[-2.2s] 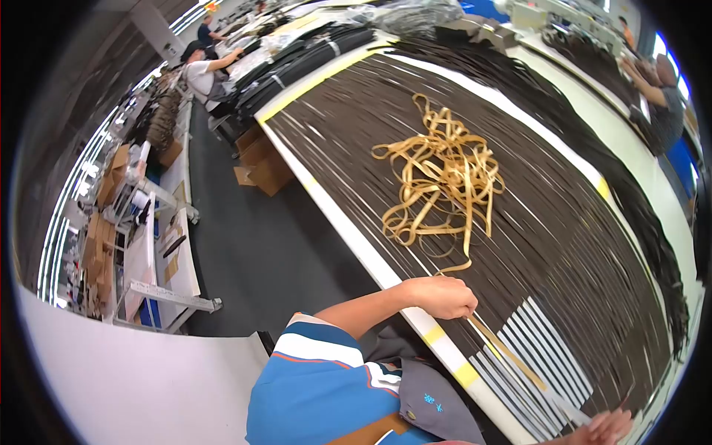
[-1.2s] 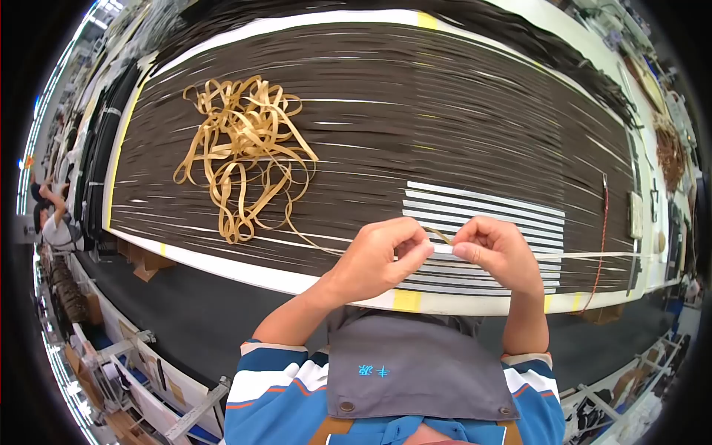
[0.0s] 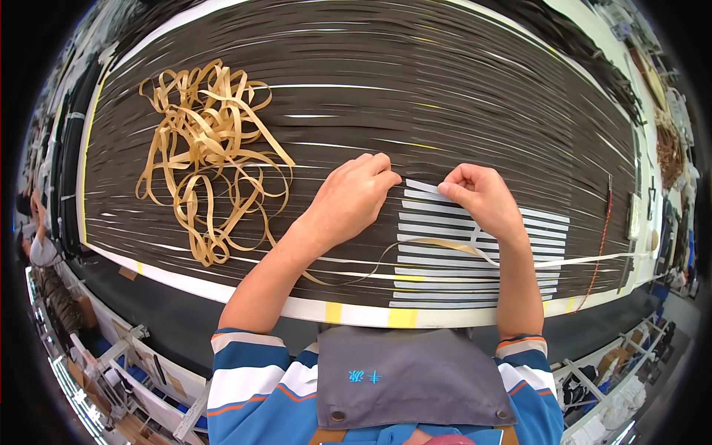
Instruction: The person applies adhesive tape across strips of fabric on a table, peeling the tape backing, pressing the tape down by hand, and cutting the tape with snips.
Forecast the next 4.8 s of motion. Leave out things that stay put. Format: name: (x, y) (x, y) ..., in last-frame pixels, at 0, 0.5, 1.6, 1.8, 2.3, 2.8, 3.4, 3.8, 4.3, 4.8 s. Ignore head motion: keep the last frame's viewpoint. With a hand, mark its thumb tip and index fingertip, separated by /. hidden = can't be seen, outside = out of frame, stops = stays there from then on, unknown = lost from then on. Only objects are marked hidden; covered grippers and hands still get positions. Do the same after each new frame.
white adhesive tape with tan backing: (434, 189) (432, 187) (445, 190) (463, 193) (469, 192) (469, 191) (466, 191) (476, 195) (493, 199) (502, 198)
left hand: (385, 189)/(393, 182) (384, 190)/(398, 180) (380, 194)/(405, 185) (379, 193)/(406, 184) (382, 192)/(405, 184) (380, 193)/(406, 183) (380, 195)/(406, 183) (449, 226)/(472, 207) (459, 222)/(480, 202) (458, 224)/(479, 203)
right hand: (442, 187)/(448, 194) (441, 185)/(447, 192) (461, 190)/(468, 194) (484, 196)/(492, 201) (485, 195)/(495, 200) (485, 192)/(494, 198) (483, 192)/(494, 199) (483, 191)/(495, 196) (505, 207)/(516, 210) (527, 203)/(536, 212)

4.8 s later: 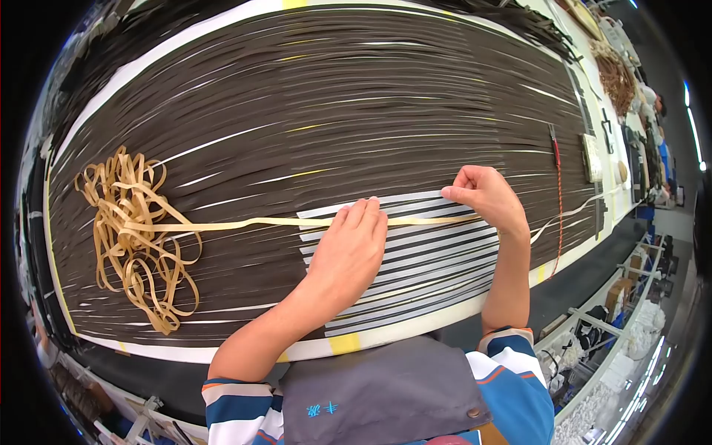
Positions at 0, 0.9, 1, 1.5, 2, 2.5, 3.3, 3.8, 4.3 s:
white adhesive tape with tan backing: (409, 197) (409, 195) (409, 195) (434, 192) (464, 188) (470, 187) (495, 184) (505, 183) (506, 182)
left hand: (363, 241)/(380, 213) (366, 243)/(378, 213) (367, 242)/(378, 213) (425, 233)/(438, 208) (429, 232)/(445, 202) (431, 230)/(448, 200) (466, 221)/(482, 196) stops
right hand: (443, 192)/(459, 197) (442, 190)/(458, 197) (442, 190)/(457, 197) (444, 190)/(461, 194) (507, 183)/(517, 188) (506, 180)/(519, 186) (535, 177)/(546, 183) (548, 177)/(558, 183) (546, 176)/(554, 182)

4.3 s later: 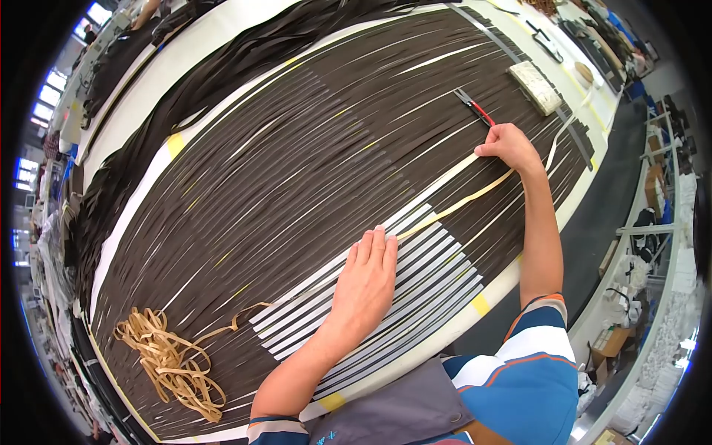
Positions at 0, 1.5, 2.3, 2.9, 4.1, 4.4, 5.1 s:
white adhesive tape with tan backing: (421, 198) (433, 193) (422, 203) (428, 197) (479, 207) (396, 245) (363, 282)
red-handled snips: (473, 106) (485, 91) (454, 205) (438, 208) (437, 203) (441, 200) (445, 115)
left hand: (384, 269)/(388, 236) (421, 239)/(430, 209) (411, 248)/(420, 219) (416, 247)/(420, 218) (413, 248)/(420, 218) (376, 278)/(377, 248) (265, 352)/(255, 332)
right hand: (478, 151)/(492, 151) (491, 99)/(494, 107) (460, 219)/(472, 216) (440, 223)/(455, 219) (440, 218)/(455, 217) (441, 216)/(453, 218) (454, 132)/(471, 131)

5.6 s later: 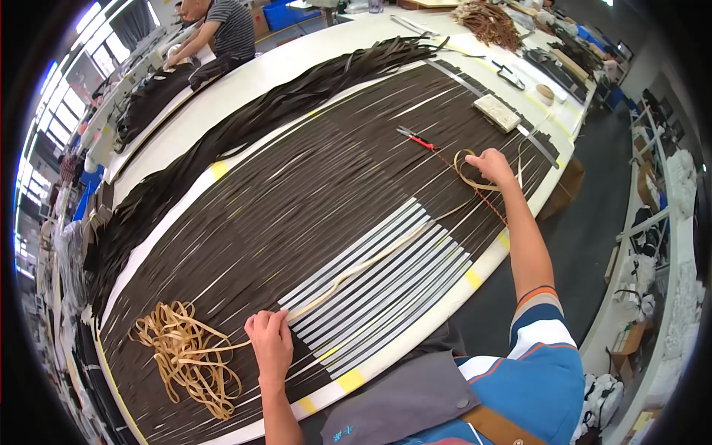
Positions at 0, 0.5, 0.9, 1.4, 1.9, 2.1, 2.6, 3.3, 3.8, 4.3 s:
white adhesive tape with tan backing: (389, 250) (395, 249) (402, 228) (317, 300) (315, 299) (333, 281) (340, 265) (349, 264) (443, 183) (447, 216)
red-handled snips: (416, 138) (416, 138) (416, 138) (417, 141) (426, 124) (476, 111) (494, 139) (463, 155) (464, 185) (472, 220)
left hand: (283, 322)/(284, 312) (276, 330)/(274, 326) (284, 327)/(279, 316) (287, 328)/(281, 314) (287, 333)/(282, 321) (286, 330)/(279, 317) (273, 321)/(266, 307) (274, 322)/(271, 318) (322, 312)/(322, 306) (448, 219)/(431, 209)
right hand: (467, 158)/(482, 171) (466, 140)/(470, 144) (476, 111)/(481, 115) (432, 148)/(441, 142) (433, 131)/(436, 137) (473, 123)/(468, 122) (486, 150)/(484, 147) (465, 167)/(472, 166) (458, 194)/(469, 195) (468, 231)/(473, 223)

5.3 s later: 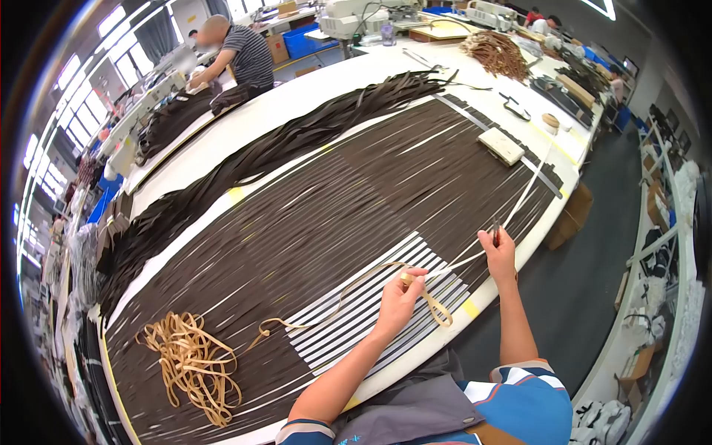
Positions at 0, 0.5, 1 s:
left hand: (421, 277)/(425, 273) (415, 287)/(422, 284) (417, 290)/(422, 289)

